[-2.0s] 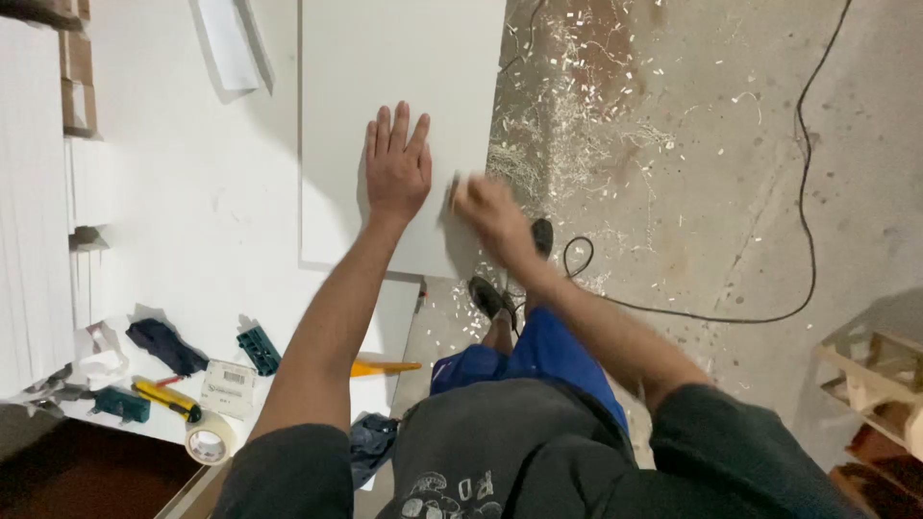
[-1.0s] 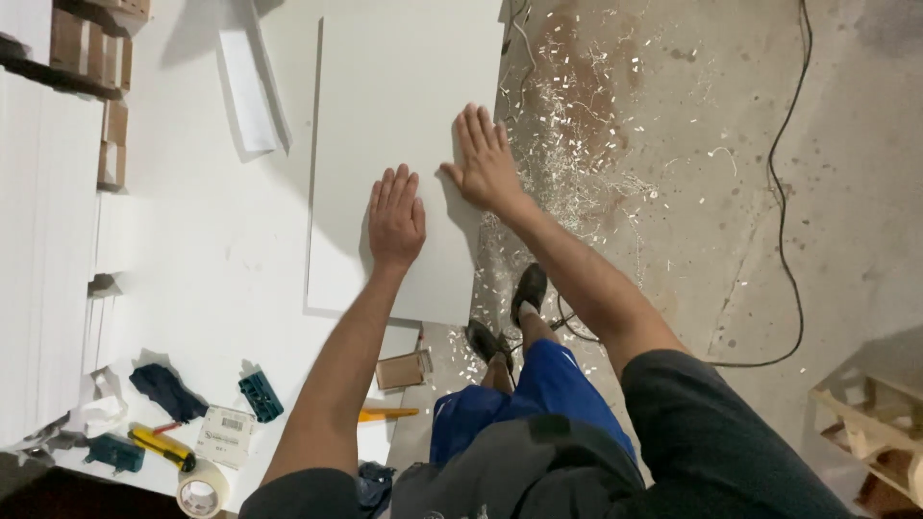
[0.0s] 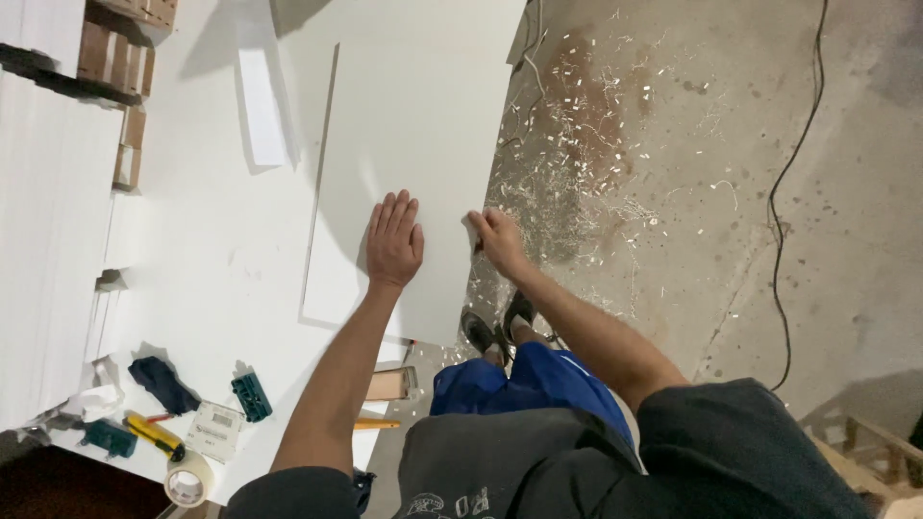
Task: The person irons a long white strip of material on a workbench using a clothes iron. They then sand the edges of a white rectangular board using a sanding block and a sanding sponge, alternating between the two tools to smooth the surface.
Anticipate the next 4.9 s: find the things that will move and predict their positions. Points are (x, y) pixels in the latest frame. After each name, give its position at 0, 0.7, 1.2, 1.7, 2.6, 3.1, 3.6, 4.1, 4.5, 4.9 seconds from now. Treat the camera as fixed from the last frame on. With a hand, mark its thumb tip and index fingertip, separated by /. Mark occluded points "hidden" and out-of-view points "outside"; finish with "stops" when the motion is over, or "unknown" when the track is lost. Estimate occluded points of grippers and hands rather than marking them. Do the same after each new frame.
white rectangular board: (404, 195) (404, 195) (387, 186) (406, 184) outside outside outside outside stops
left hand: (418, 225)/(416, 200) (490, 303)/(460, 252) (461, 301)/(458, 270) (448, 321)/(445, 325) outside outside outside outside (233, 112)/(180, 94) outside
right hand: (470, 211)/(473, 227) (492, 260)/(492, 276) (473, 64)/(490, 93) (489, 71)/(513, 77) outside outside outside outside outside/(204, 74) outside

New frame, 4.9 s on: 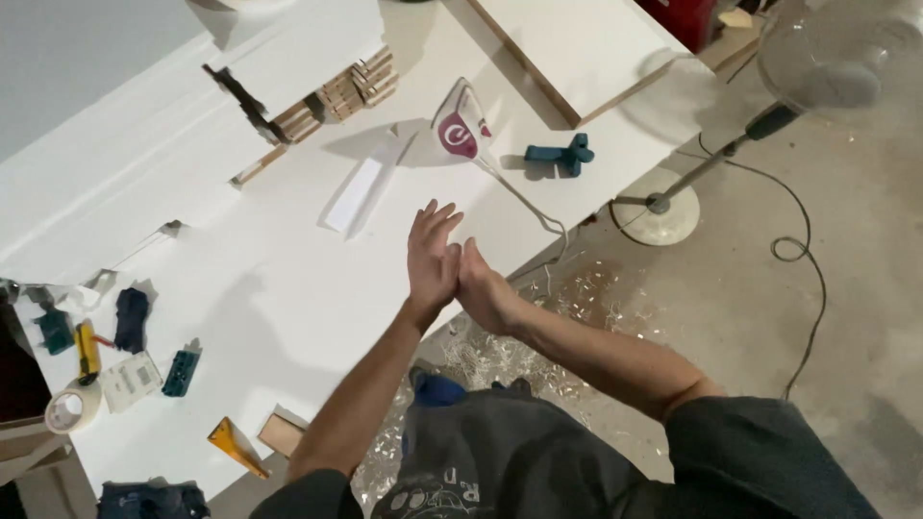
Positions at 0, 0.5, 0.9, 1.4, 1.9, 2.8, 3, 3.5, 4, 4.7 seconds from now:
white board with raw chipboard edge: (577, 43) (577, 43) (577, 43) (578, 10) (603, 48) outside (596, 48) (392, 221) (298, 261) (303, 251)
left hand: (459, 243)/(464, 213) (572, 231)/(560, 218) (522, 205)/(523, 185) (568, 150)/(559, 162) (547, 80)/(536, 92) outside outside (263, 292)/(247, 283) (213, 348)/(199, 345) (227, 346)/(208, 342)
right hand: (489, 199)/(442, 214) (554, 165)/(509, 195) (583, 152)/(576, 158) (614, 65)/(631, 99) (652, 92)/(654, 120) (698, 55)/(661, 76) (672, 106)/(643, 114) (519, 170)/(529, 175) (421, 195)/(425, 171) (410, 191)/(421, 166)

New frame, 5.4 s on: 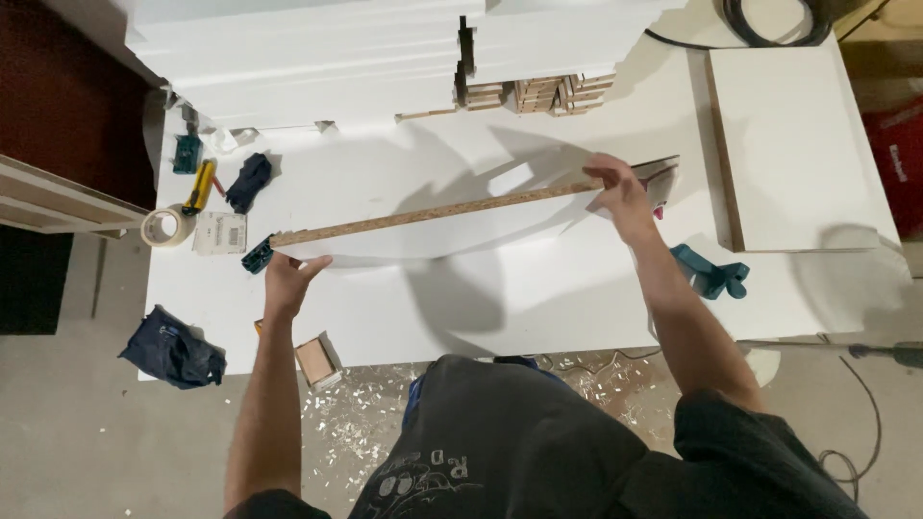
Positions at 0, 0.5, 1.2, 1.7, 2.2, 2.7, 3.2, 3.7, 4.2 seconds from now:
long white edge banding strip: hidden hidden outside (519, 152) (465, 295) (440, 216) (396, 233) (437, 210) (432, 209)
left hand: (328, 264)/(300, 242) (320, 299)/(320, 295) (428, 309)/(424, 301) (432, 300)/(434, 288) (399, 319)/(394, 325) (281, 253)/(284, 249) (356, 242)/(355, 255) (306, 236)/(306, 231) (273, 232)/(274, 235)
right hand: (577, 183)/(585, 162) outside outside (532, 128)/(533, 127) (547, 278)/(536, 273) (607, 187)/(609, 179) (444, 261)/(431, 210) (573, 203)/(570, 193) (596, 179)/(592, 178)

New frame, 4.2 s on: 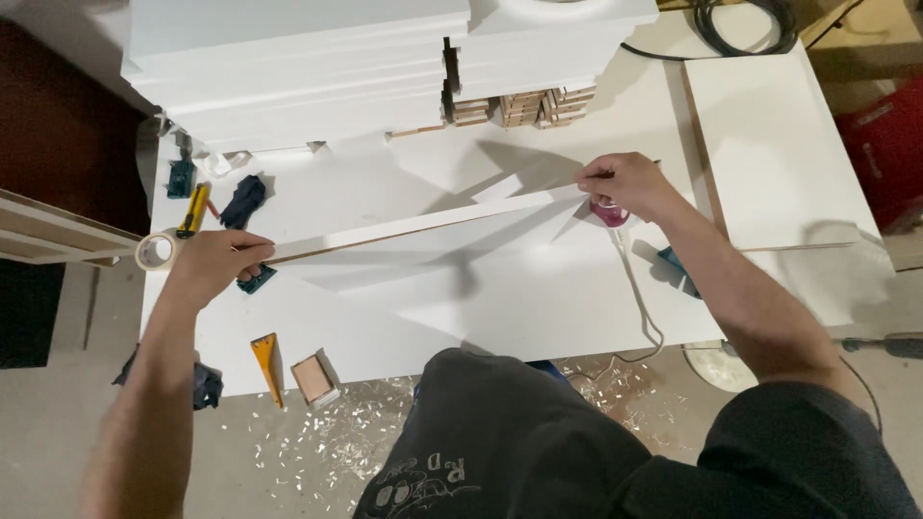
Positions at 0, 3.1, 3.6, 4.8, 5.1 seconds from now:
long white edge banding strip: (425, 221) (447, 227) (444, 225) (459, 220) (462, 221)
left hand: (269, 250)/(270, 253) outside (306, 270)/(303, 258) (489, 243)/(491, 235) (485, 208)/(487, 215)
right hand: (583, 186)/(578, 185) (600, 192)/(595, 191) (593, 190)/(592, 182) (577, 197)/(574, 195) (574, 204)/(571, 201)

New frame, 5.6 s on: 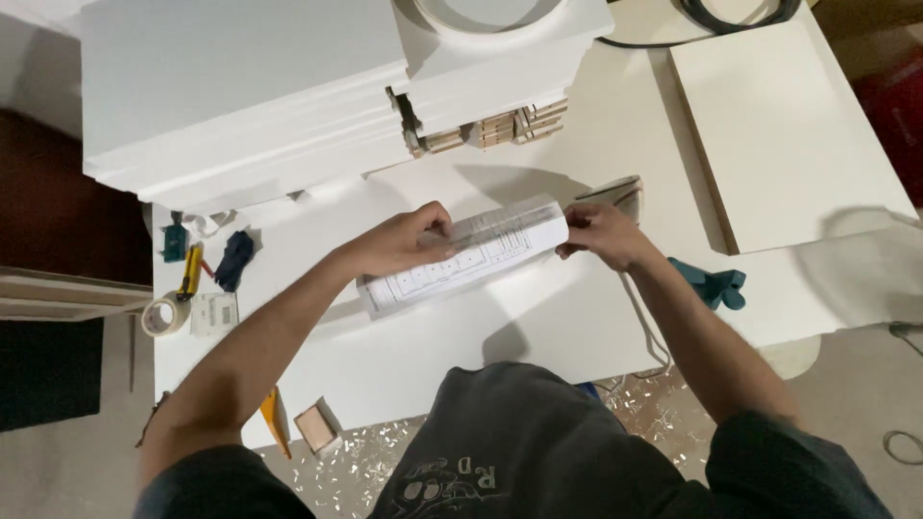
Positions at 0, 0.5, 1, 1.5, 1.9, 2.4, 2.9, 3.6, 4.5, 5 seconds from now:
long white edge banding strip: (353, 307) (346, 302) (365, 290) (376, 285) (389, 285) (370, 289) (379, 285) stops
folded printed paper sheet: (464, 259) (473, 257) (480, 252) (485, 239) (464, 246) (485, 245) (479, 241) (483, 246) (507, 245) (482, 258)
purple and white clothes iron: (617, 200) (617, 200) (617, 200) (617, 200) (617, 200) (617, 200) (617, 200) (629, 195) (576, 216) (528, 230)
left hand: (452, 254)/(448, 237) (449, 281)/(458, 250) (454, 270)/(465, 257) (474, 257)/(486, 246) (409, 284)/(424, 272) (458, 271)/(454, 256) (470, 258)/(469, 257) (471, 261)/(472, 263) (472, 264)/(473, 258) (382, 295)/(383, 290)
right hand: (551, 231)/(555, 230) (554, 227)/(554, 219) (555, 226)/(559, 215) (547, 249)/(549, 232) (554, 238)/(556, 228) (555, 242)/(549, 229) (634, 251)/(654, 224) (631, 174)/(659, 176) (540, 208)/(582, 194) (493, 228)/(530, 208)

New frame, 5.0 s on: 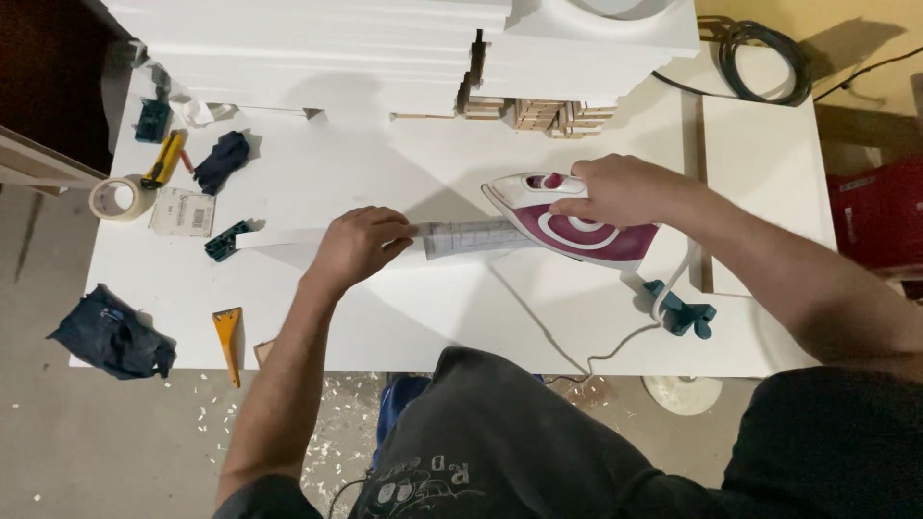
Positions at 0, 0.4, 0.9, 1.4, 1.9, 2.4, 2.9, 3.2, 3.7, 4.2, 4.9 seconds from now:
purple and white clothes iron: (574, 218) (500, 228) (545, 220) (650, 222) (608, 221) (519, 228) (477, 230) (523, 227) (641, 223) (595, 222) (476, 230)
right hand: (556, 205)/(587, 197) (482, 209)/(514, 206) (523, 210)/(559, 193) (633, 204)/(661, 197) (588, 205)/(621, 202) (501, 209)/(538, 206) (453, 214)/(497, 206) (502, 218)/(542, 203) (619, 208)/(649, 196) (572, 208)/(607, 200) (452, 212)/(494, 201)

